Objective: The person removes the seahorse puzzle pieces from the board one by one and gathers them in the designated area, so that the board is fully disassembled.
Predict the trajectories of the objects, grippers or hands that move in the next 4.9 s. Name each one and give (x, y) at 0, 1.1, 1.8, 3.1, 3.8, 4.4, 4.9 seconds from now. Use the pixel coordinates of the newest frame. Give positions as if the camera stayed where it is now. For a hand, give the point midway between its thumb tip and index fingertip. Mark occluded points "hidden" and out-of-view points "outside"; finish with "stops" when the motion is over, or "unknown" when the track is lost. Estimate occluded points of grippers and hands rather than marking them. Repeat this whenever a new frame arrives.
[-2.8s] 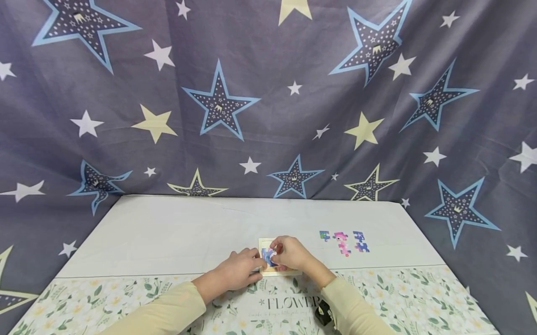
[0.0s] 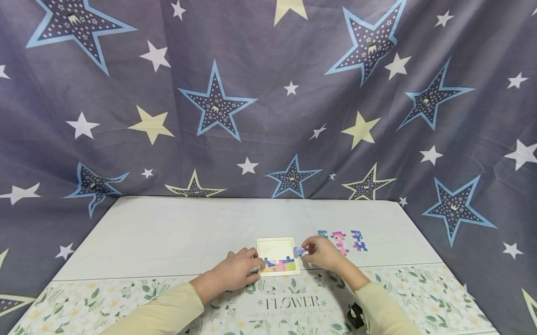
light blue puzzle piece: (300, 251) (317, 252) (324, 252) stops
right hand: (297, 252) (316, 253) (322, 252) stops

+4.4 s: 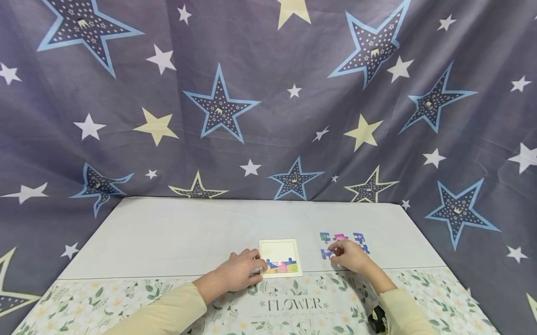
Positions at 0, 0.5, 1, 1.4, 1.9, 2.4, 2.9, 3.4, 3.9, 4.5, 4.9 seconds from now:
left hand: (261, 273) (260, 273) (261, 273) (260, 273) (262, 272) (269, 268) stops
right hand: (324, 254) (325, 253) (321, 251) (315, 252) (303, 256) (293, 260) (289, 263) stops

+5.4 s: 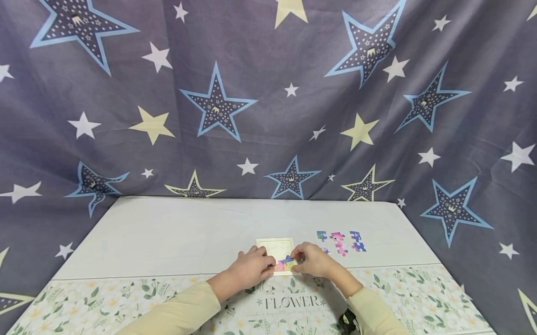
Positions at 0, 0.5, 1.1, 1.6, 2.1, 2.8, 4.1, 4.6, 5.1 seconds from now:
blue and yellow-green puzzle piece: (289, 261) (293, 261) (304, 261) (313, 260) (322, 261) (336, 262) (356, 264) (360, 264) (363, 263)
right hand: (286, 264) (290, 262) (302, 261) (310, 259) (319, 260) (333, 261) (353, 264) (357, 264) (360, 263)

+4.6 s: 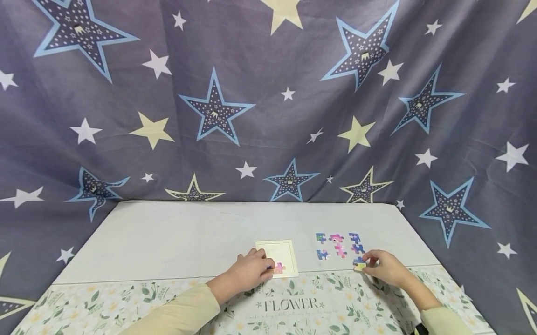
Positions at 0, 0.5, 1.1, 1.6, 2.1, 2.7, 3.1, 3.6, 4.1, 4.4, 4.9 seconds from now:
right hand: (356, 265) (359, 265) (360, 264) (360, 262) (360, 260) (359, 260) (358, 259) (351, 256) (337, 252) (328, 252) (315, 253)

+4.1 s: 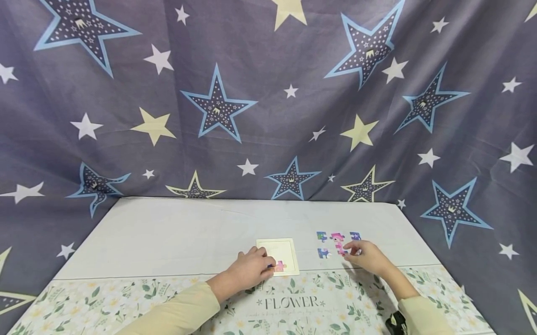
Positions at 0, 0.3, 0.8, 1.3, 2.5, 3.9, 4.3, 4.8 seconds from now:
right hand: (338, 251) (329, 251) (316, 251) (304, 253) (275, 262) stops

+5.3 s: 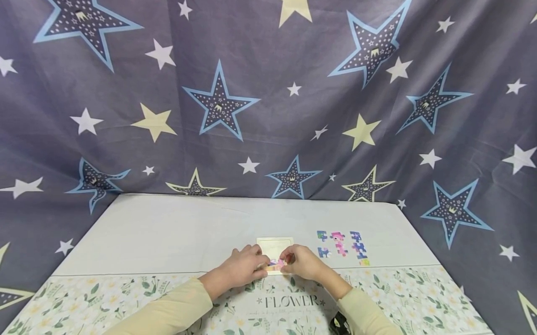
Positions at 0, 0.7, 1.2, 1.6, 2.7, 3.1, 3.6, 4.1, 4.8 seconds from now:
pink puzzle piece with blue tab: (280, 264) (280, 264) (280, 264) (279, 263) (312, 263) (321, 262) (334, 264) (345, 265) (347, 264)
right hand: (276, 264) (276, 263) (276, 263) (277, 261) (309, 261) (318, 259) (330, 261) (340, 263) (343, 262)

